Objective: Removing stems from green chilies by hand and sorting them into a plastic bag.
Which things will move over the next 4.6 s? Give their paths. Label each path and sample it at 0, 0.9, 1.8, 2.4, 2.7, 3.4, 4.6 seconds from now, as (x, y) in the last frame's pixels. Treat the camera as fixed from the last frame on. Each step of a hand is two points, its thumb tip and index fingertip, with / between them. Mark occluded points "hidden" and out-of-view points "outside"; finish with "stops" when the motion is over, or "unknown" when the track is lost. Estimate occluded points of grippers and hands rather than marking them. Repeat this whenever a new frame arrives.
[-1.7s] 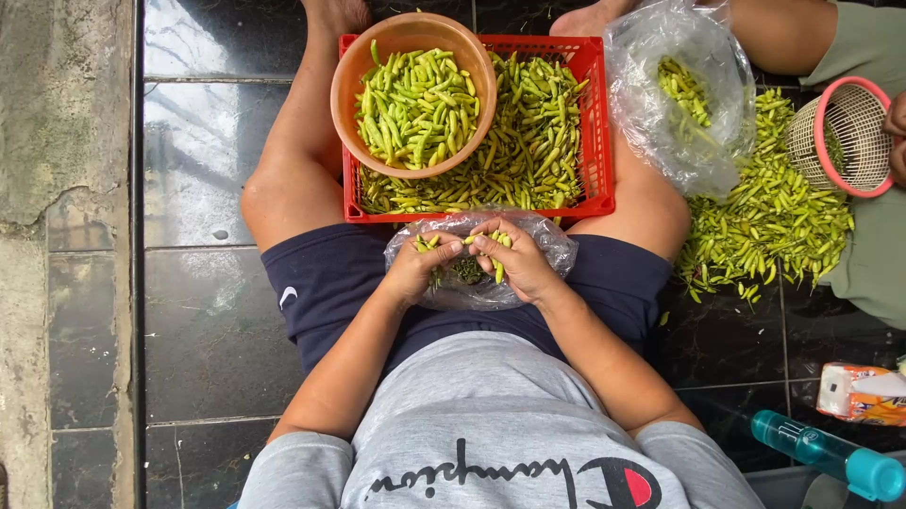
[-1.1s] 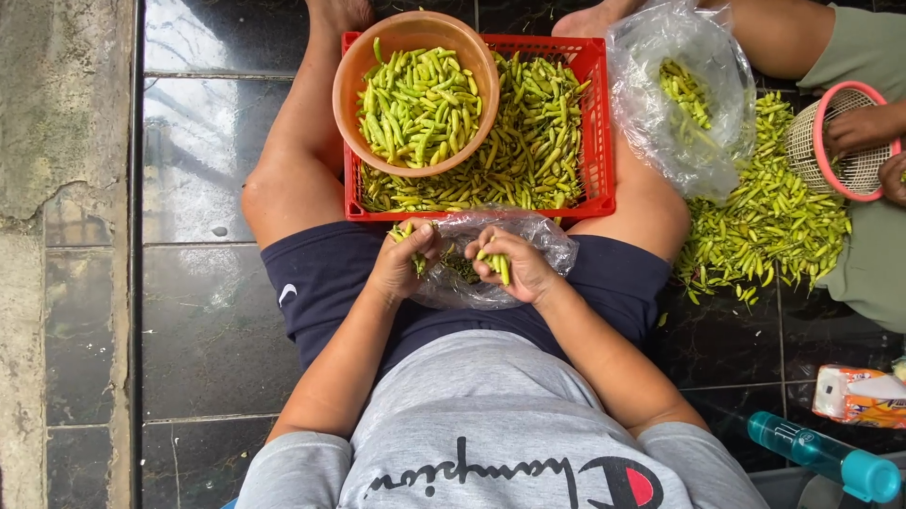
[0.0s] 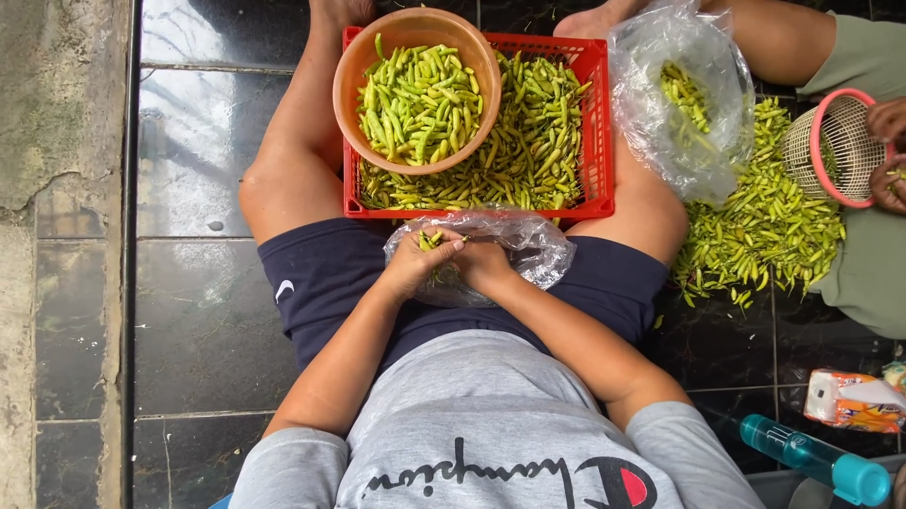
bunch of green chilies with stems: (429, 242) (442, 252) (429, 263) (429, 261) (432, 261) (450, 256) (446, 258)
handful of green chilies: hidden hidden hidden hidden hidden (493, 263) (519, 275)
left hand: (462, 245)/(461, 241) (458, 262)/(457, 249) (434, 286)/(423, 283) (434, 287)/(426, 279) (436, 287)/(428, 277) (475, 262)/(471, 253) (472, 249)/(466, 256)
right hand: (452, 263)/(459, 264) (461, 288)/(473, 290) (443, 266)/(449, 264) (442, 254)/(445, 256) (443, 255)/(444, 252) (480, 272)/(479, 265) (493, 267)/(489, 262)

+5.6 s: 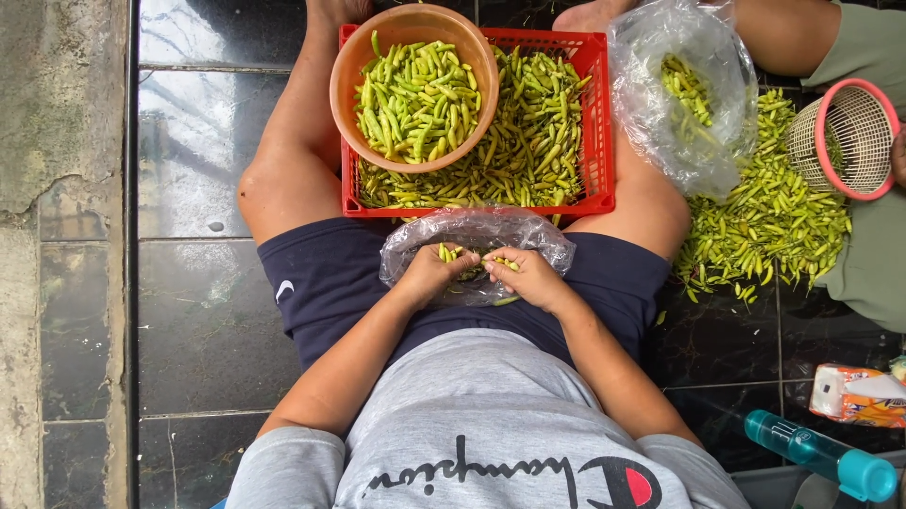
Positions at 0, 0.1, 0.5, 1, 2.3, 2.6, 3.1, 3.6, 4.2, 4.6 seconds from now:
bunch of green chilies with stems: (449, 256) (448, 255) (445, 262) (484, 270) (462, 250) (463, 249) (458, 247) (453, 247) (458, 249) (459, 257)
handful of green chilies: (505, 264) (506, 264) (517, 262) (550, 308) hidden hidden hidden hidden hidden hidden
handful of green chilies: hidden hidden hidden hidden hidden hidden hidden (497, 248) (515, 245) (514, 246)
left hand: (478, 263)/(473, 264) (475, 263)/(471, 266) (469, 254)/(465, 259) (500, 289)/(482, 293) (485, 256)/(486, 261) (487, 257)/(491, 253) (487, 257)/(489, 249) (484, 248)/(482, 250) (490, 260)/(487, 252) (484, 275)/(482, 267)
right hand: (490, 268)/(484, 265) (490, 270)/(484, 265) (494, 264)/(489, 260) (526, 327)/(522, 323) (415, 111)/(408, 67) (467, 203)/(462, 196) (493, 246)/(491, 238) (497, 255)/(493, 242) (518, 247)/(512, 232) (479, 262)/(473, 257)

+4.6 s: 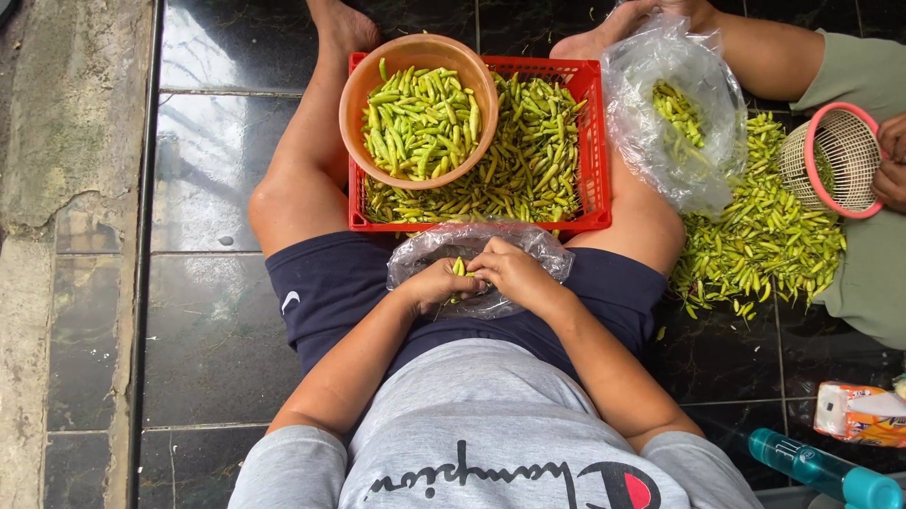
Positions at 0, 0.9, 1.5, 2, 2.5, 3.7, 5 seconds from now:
left hand: (482, 287)/(480, 280) (482, 272)/(481, 271) (484, 265)/(483, 268) (464, 238)/(475, 273) (479, 253)/(475, 278) (487, 274)/(484, 284) (485, 272)/(483, 285)
right hand: (477, 275)/(471, 270) (492, 263)/(492, 257) (504, 260)/(499, 255) (474, 271)/(475, 263) (480, 267)/(481, 259) (513, 255)/(508, 250) (504, 258)/(498, 260)

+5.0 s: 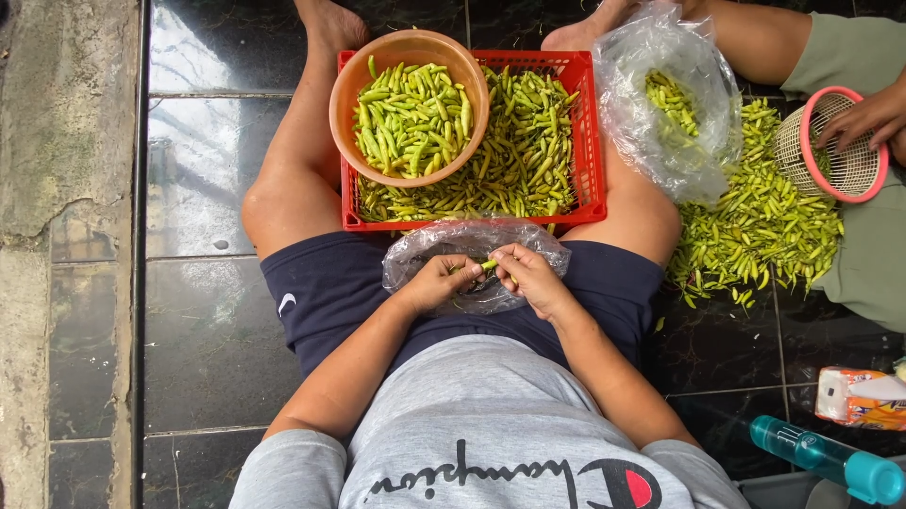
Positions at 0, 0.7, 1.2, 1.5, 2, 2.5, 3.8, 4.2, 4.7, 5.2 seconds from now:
left hand: (480, 269)/(479, 282) (461, 238)/(475, 263) (459, 228)/(477, 267) (472, 245)/(477, 274) (479, 262)/(476, 264) (476, 261)/(469, 271) (470, 249)/(474, 261) (475, 254)/(473, 264) (474, 253)/(469, 265) (462, 244)/(471, 255)
right hand: (499, 255)/(494, 256) (508, 245)/(499, 256) (467, 284)/(460, 275) (476, 275)/(478, 269) (488, 272)/(490, 267) (483, 275)/(483, 270) (486, 261)/(482, 252) (479, 268)/(479, 258) (484, 263)/(484, 257) (491, 258)/(491, 264)

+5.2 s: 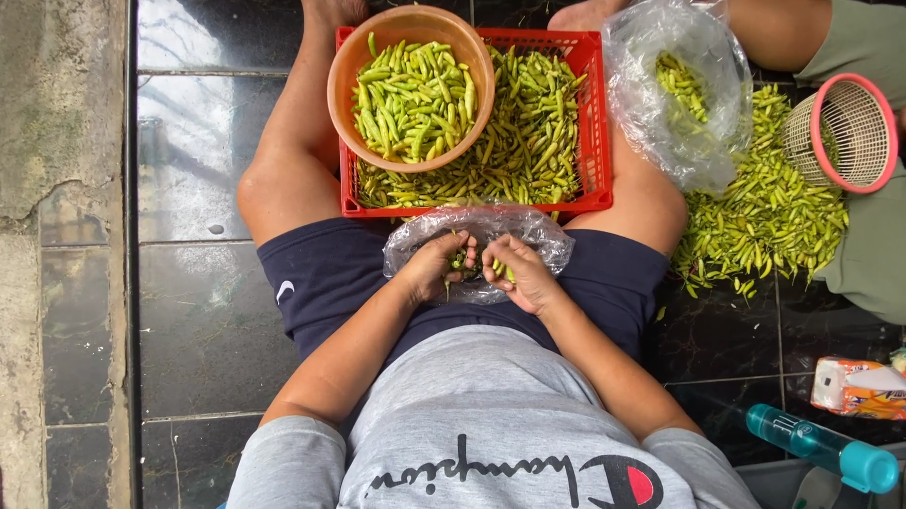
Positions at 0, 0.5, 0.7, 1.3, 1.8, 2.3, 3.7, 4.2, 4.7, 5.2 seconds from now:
handful of green chilies: (503, 269) (499, 262) (497, 262) (505, 257) (502, 263) (516, 252) (507, 256) (502, 267) (493, 259) (499, 259)
left hand: (466, 229)/(474, 241) (466, 234)/(471, 247) (472, 232)/(474, 245) (484, 250)/(482, 248) (482, 252)/(480, 258) (470, 232)/(475, 247) (483, 265)/(485, 263) (456, 223)/(480, 239) (460, 233)/(475, 248) (475, 252)/(473, 253)
right hand: (495, 244)/(495, 250) (491, 240)/(485, 237) (497, 238)/(487, 238) (487, 258)/(493, 245) (481, 272)/(488, 259) (504, 237)/(506, 224) (486, 248)/(486, 251) (490, 240)/(490, 249) (474, 259)/(473, 249) (483, 255)/(484, 244)

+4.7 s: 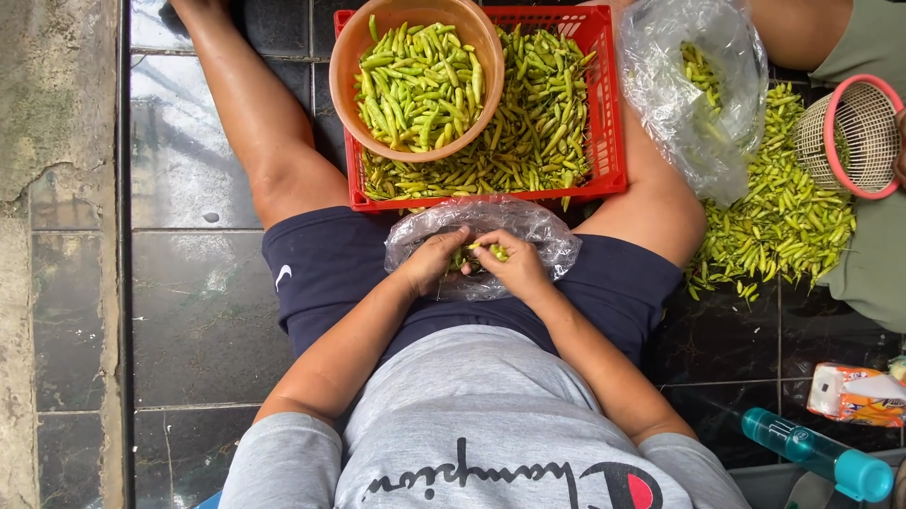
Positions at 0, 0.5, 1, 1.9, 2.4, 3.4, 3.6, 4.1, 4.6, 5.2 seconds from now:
left hand: (464, 225)/(479, 241) (479, 245)/(476, 246) (475, 246)/(474, 248) (455, 227)/(472, 250) (468, 226)/(486, 244) (482, 249)/(481, 252) (481, 251)/(483, 253) (463, 226)/(477, 235) (460, 228)/(478, 229) (458, 220)/(483, 248)
right hand: (477, 253)/(477, 242) (487, 249)/(488, 237) (488, 244)/(485, 241) (462, 256)/(466, 255) (465, 261)/(468, 257) (494, 233)/(494, 233) (494, 233)/(493, 237) (499, 233)/(494, 245) (464, 268)/(461, 246) (466, 261)/(463, 256)

